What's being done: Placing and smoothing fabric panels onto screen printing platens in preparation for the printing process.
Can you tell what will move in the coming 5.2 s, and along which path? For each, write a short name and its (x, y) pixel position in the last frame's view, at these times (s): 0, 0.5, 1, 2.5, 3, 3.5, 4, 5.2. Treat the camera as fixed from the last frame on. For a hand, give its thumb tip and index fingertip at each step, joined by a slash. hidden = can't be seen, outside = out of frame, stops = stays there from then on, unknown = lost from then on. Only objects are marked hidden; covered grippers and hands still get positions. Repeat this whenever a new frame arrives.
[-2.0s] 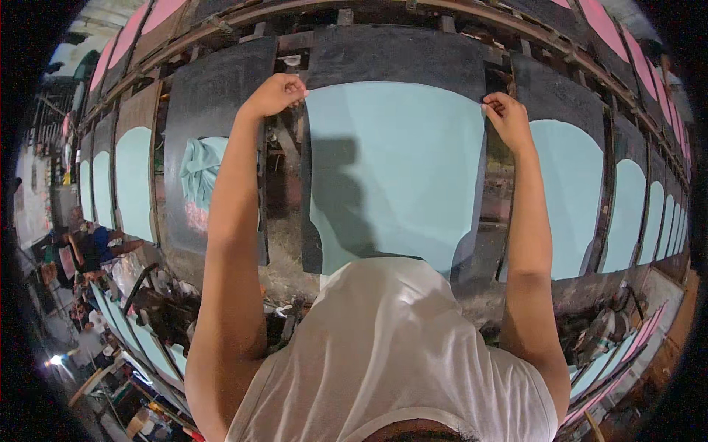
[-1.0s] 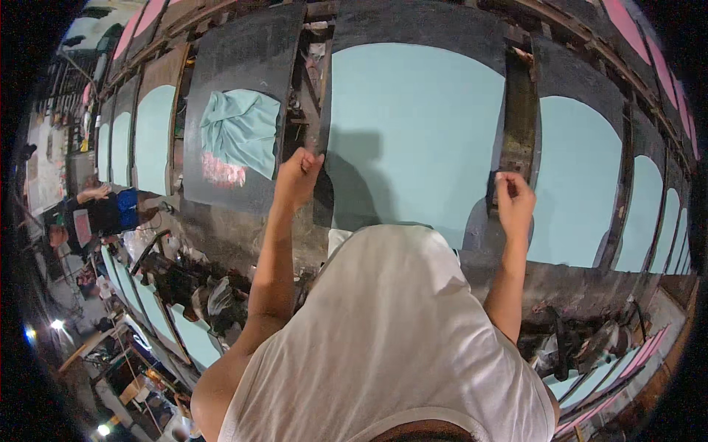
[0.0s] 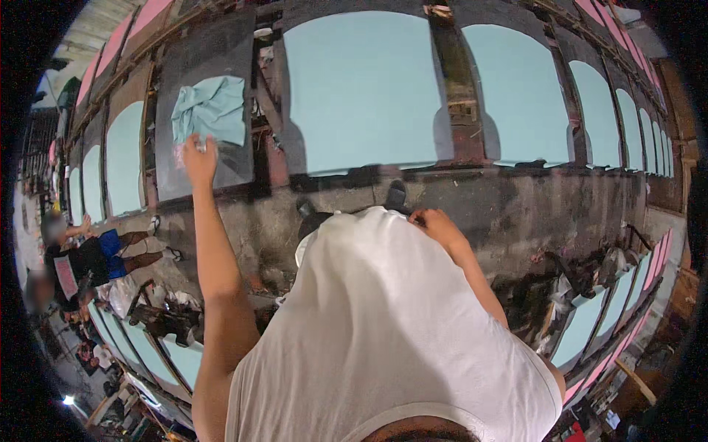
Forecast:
light teal fabric panel: (210, 110) (221, 104) (214, 102) (77, 155) (84, 168) (104, 132) (145, 95) (170, 160)
left hand: (211, 136)/(201, 136) (210, 121)/(205, 116) (185, 125)/(182, 132) (66, 145)/(73, 125) (93, 151)/(83, 132) (98, 135)/(105, 135) (141, 150)/(147, 138) (148, 176)/(157, 171)
right hand: (412, 225)/(412, 222) (310, 230)/(318, 224) (223, 147)/(228, 129) (86, 149)/(88, 132) (63, 143)/(72, 143) (85, 62)/(89, 56) (138, 14)/(151, 6) (206, 169)/(210, 170)

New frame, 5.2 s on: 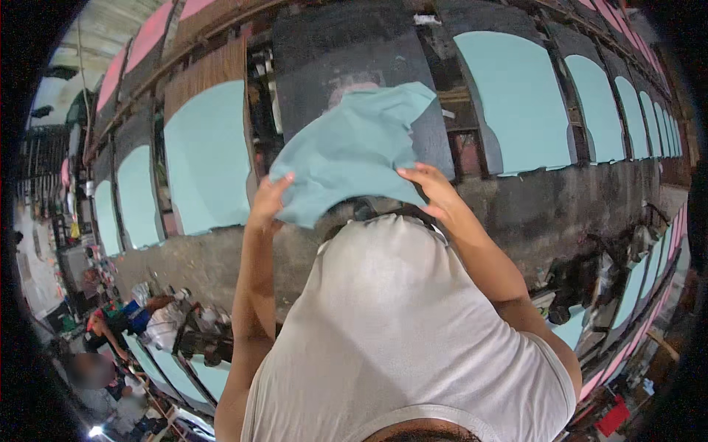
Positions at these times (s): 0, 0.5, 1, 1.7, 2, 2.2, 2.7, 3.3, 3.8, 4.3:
light teal fabric panel: (352, 152) (369, 158) (370, 159) (360, 160) (349, 150) (299, 121) (322, 25) outside (340, 34) (346, 58)
left hand: (293, 176)/(299, 171) (334, 228)/(336, 224) (314, 222)/(312, 220) (292, 207)/(295, 205) (244, 187)/(250, 179) (155, 159)/(163, 135) outside (271, 42)/(274, 39) (292, 99)/(297, 94) (299, 133)/(304, 127)
right hand: (403, 167)/(396, 168) (423, 208)/(421, 204) (437, 212)/(431, 211) (438, 201)/(435, 199) (476, 179)/(462, 170) (551, 124)/(523, 95) outside outside (420, 71)/(412, 69) (425, 110)/(415, 107)

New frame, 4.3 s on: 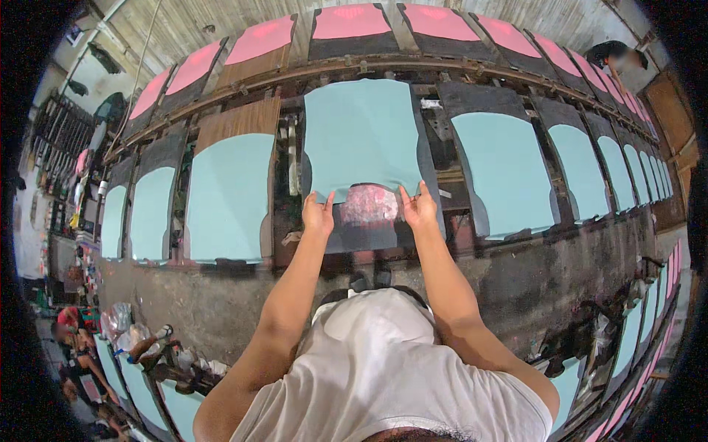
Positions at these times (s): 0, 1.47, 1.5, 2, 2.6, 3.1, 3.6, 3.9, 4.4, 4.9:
light teal fabric panel: (362, 133) (368, 168) (368, 168) (369, 177) (369, 183) (371, 194) (373, 196) stops
left hand: (313, 192)/(318, 188) (316, 227)/(320, 222) (316, 228)/(320, 223) (318, 242)/(322, 238) (319, 249)/(324, 245) (317, 256)/(325, 254) stops
right hand: (423, 183)/(415, 180) (437, 224)/(427, 220) (437, 224)/(427, 221) (438, 231)/(428, 229) (438, 237)/(428, 235) (441, 246)/(430, 244) (441, 249)/(430, 247) stops

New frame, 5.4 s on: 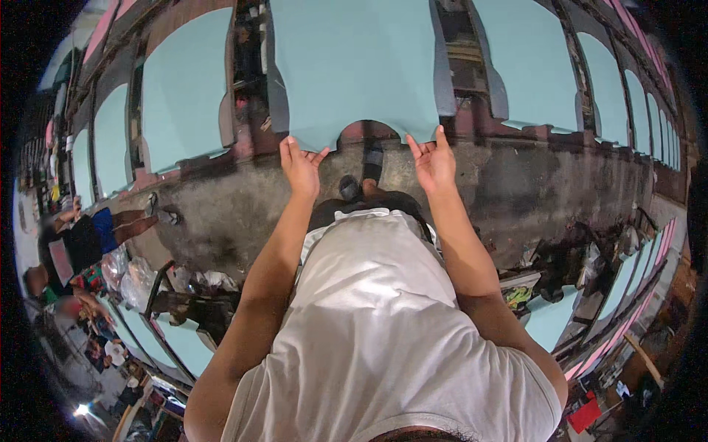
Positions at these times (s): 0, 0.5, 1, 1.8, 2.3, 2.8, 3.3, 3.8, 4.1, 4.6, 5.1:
light teal fabric panel: (356, 61) (357, 59) (357, 59) (357, 59) (357, 59) (357, 59) (357, 59) (358, 63) (355, 62) (354, 47) (357, 46)
left hand: (291, 138)/(299, 135) (302, 139)/(308, 140) (292, 234)/(291, 228) (301, 179)/(300, 179) (300, 200)/(301, 200) (303, 195)/(303, 191) (300, 187)/(300, 186) (302, 183)/(300, 183) (299, 182)/(298, 181) (262, 139)/(264, 147) (286, 69)/(275, 74)
right hand: (442, 129)/(428, 124) (441, 126)/(428, 123) (435, 216)/(434, 219) (438, 146)/(433, 148) (444, 154)/(441, 155) (446, 152)/(445, 155) (439, 137)/(440, 130) (432, 137)/(431, 137) (431, 137)/(430, 137) (464, 107)/(466, 107) (434, 49)/(447, 53)

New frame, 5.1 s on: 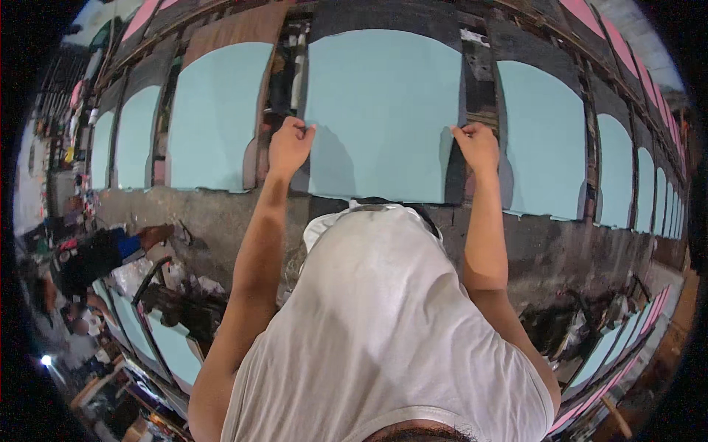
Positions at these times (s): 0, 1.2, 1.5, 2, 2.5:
left hand: (313, 126)/(303, 127) (310, 125)/(304, 130) (309, 131)/(301, 136) (302, 135)/(294, 142) (301, 136)/(293, 141)
right hand: (455, 129)/(466, 133) (452, 128)/(459, 129) (456, 142)/(463, 146) (458, 149)/(464, 153) (459, 152)/(464, 155)

